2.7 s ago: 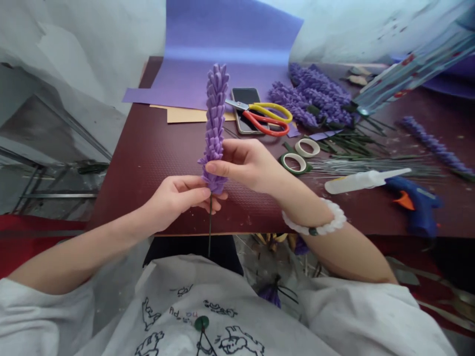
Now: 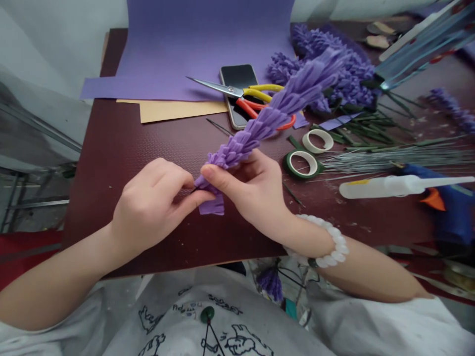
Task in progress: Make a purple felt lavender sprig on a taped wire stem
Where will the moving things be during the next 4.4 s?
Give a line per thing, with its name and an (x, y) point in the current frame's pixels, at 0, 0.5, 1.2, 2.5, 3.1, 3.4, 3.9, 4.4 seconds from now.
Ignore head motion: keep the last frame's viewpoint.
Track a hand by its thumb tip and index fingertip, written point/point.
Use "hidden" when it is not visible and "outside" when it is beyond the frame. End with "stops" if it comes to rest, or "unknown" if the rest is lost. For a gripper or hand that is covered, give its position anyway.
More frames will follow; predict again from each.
purple felt lavender sprig on wire stem: (263, 126) (272, 107) (241, 124) (214, 114) (250, 137) (260, 143) (242, 144) (235, 138)
left hand: (210, 198)/(195, 198) (214, 192)/(209, 201) (211, 197)/(202, 223) (197, 199)/(210, 222) (218, 211)/(214, 233) (215, 206)/(212, 236) (211, 205)/(209, 223) (210, 210)/(201, 226)
right hand: (200, 169)/(220, 167) (201, 173)/(215, 167) (208, 179)/(205, 171) (202, 197)/(211, 195) (201, 195)/(207, 186) (208, 196)/(213, 188) (206, 181)/(211, 183) (216, 184)/(202, 174)

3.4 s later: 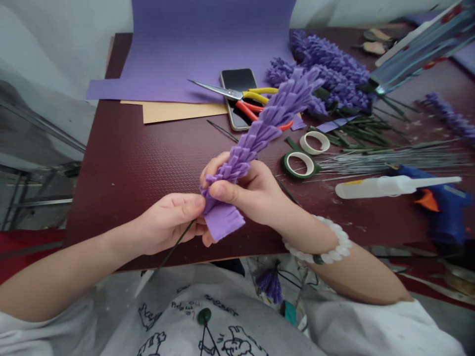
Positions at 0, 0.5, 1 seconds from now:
purple felt lavender sprig on wire stem: (256, 141) (240, 143) (233, 137)
left hand: (213, 201)/(210, 231) (210, 202)/(208, 219) (209, 206)/(200, 221)
right hand: (207, 190)/(211, 184) (205, 176)/(210, 180) (214, 180)/(201, 172)

